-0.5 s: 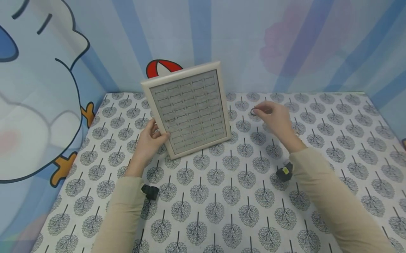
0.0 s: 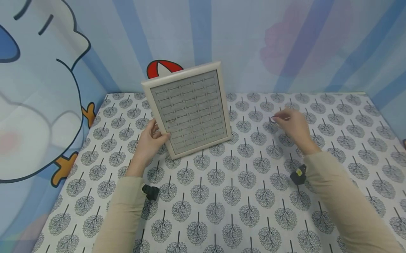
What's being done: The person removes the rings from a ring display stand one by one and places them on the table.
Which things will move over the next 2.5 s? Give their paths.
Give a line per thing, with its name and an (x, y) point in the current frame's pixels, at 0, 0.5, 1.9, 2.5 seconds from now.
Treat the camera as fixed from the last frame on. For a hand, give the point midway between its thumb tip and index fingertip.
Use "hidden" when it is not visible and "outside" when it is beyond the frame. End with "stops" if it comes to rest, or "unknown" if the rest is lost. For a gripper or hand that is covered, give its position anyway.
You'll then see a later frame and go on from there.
black ring: (273, 120) (280, 128) (279, 132) (279, 132)
right hand: (269, 118) (274, 126) (262, 113) (223, 106)

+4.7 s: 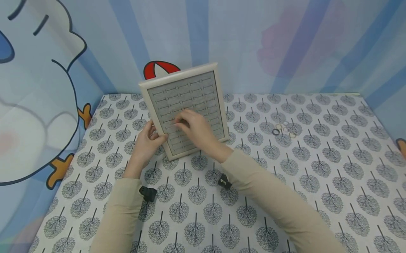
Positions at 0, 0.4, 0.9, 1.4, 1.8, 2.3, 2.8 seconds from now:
thin silver ring: (176, 124) (196, 115) (230, 109) (257, 118) (267, 126) (271, 132) (273, 135)
right hand: (177, 124) (196, 116) (229, 108) (253, 118) (261, 126) (265, 131) (266, 133)

